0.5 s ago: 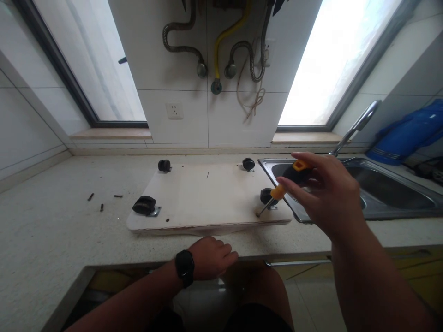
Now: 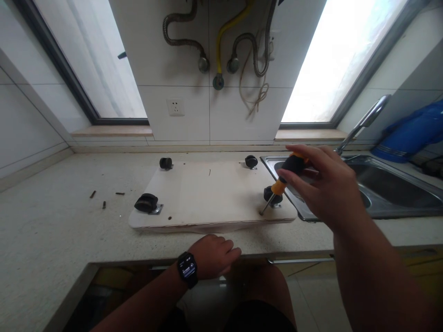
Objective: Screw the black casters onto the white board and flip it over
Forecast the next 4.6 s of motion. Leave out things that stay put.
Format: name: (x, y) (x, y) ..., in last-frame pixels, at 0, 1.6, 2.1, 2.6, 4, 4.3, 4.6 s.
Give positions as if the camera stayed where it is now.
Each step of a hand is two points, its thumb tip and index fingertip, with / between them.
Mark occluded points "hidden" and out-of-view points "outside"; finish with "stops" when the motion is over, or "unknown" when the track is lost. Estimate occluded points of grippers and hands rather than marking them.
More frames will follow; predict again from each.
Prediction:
yellow and black screwdriver: (282, 183) hidden hidden hidden (226, 246) stops
small dark screw: (105, 205) (105, 205) (105, 205) hidden (163, 255) (164, 254) (167, 252)
left hand: (229, 262)/(232, 255) (116, 247)/(124, 245) (94, 209)/(106, 201) (98, 205)/(102, 206) (160, 252)/(163, 252) stops

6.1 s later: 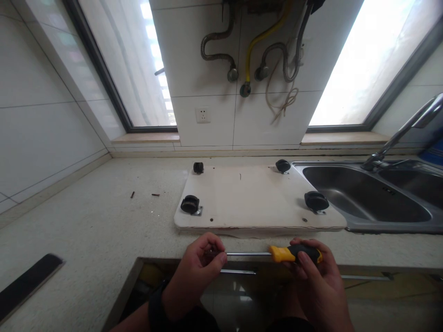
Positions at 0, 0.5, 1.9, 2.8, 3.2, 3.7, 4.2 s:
yellow and black screwdriver: (278, 254) (269, 253) (266, 219) (263, 209) (236, 191) (198, 188) (201, 186)
small dark screw: (224, 254) (218, 240) (214, 219) (212, 217) (206, 217) (191, 217) (191, 214)
left hand: (229, 256)/(221, 254) (224, 255)/(217, 242) (204, 242)/(206, 249) (207, 241)/(211, 216) (205, 239)/(209, 216) (172, 224)/(175, 221) (172, 214)/(178, 209)
right hand: (298, 251)/(306, 245) (290, 250)/(292, 249) (280, 217)/(298, 209) (274, 210)/(295, 193) (244, 189)/(253, 166) (200, 182)/(186, 158) (194, 174)/(192, 161)

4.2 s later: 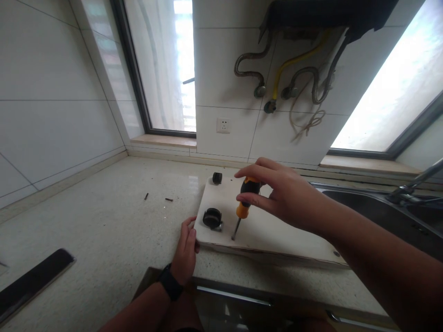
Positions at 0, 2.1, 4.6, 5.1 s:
left hand: (193, 226)/(196, 220) (211, 243)/(194, 214) unknown
right hand: (240, 194)/(233, 178) (251, 192)/(238, 162) (242, 195)/(246, 180) (237, 197)/(239, 178)

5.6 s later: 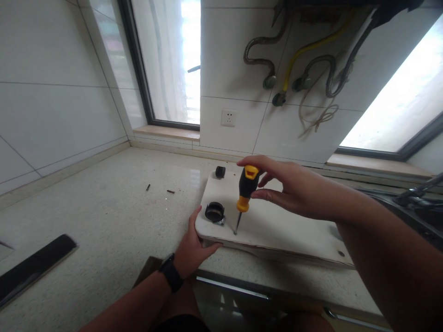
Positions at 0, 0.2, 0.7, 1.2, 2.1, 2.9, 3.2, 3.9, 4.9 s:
right hand: (252, 193)/(238, 165) (247, 186)/(253, 168) (246, 188)/(249, 158) (250, 187)/(250, 161) (263, 189)/(245, 160) (251, 186)/(246, 157) (251, 186)/(242, 162) (251, 189)/(248, 157) (243, 194)/(245, 161)

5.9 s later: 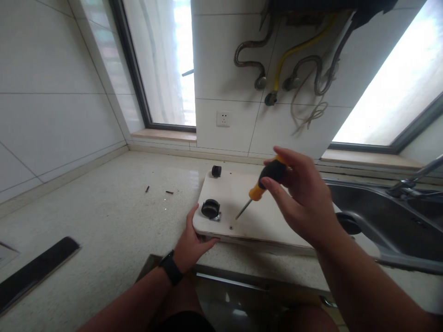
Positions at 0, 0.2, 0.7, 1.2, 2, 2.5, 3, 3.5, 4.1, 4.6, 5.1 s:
yellow and black screwdriver: (258, 190) (317, 199) (441, 237) (426, 232) (398, 218) (385, 214) (377, 212) (383, 214) (382, 212) (380, 212) (376, 211)
right hand: (266, 183)/(274, 151) (332, 192)/(365, 161) outside outside (403, 204)/(391, 175) (397, 204)/(376, 170) (369, 198)/(372, 174) (377, 200)/(376, 176) (376, 200)/(368, 176) (381, 206)/(364, 168) (369, 198)/(370, 171)

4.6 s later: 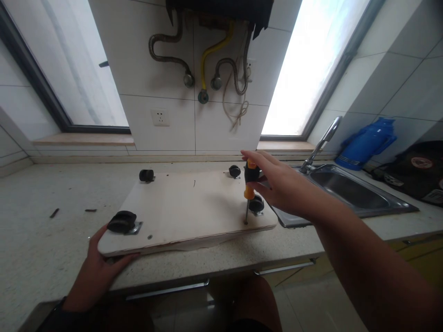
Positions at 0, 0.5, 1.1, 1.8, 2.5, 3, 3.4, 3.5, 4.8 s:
yellow and black screwdriver: (249, 189) (252, 188) (182, 197) (128, 205) (137, 199) (134, 198) (126, 202) (128, 204) (193, 191)
right hand: (250, 184)/(240, 154) (246, 179)/(248, 156) (194, 186)/(201, 163) (142, 194)/(131, 169) (120, 182)/(143, 165) (118, 184)/(142, 169) (126, 190)/(113, 168) (124, 192)/(118, 174) (204, 186)/(217, 175)

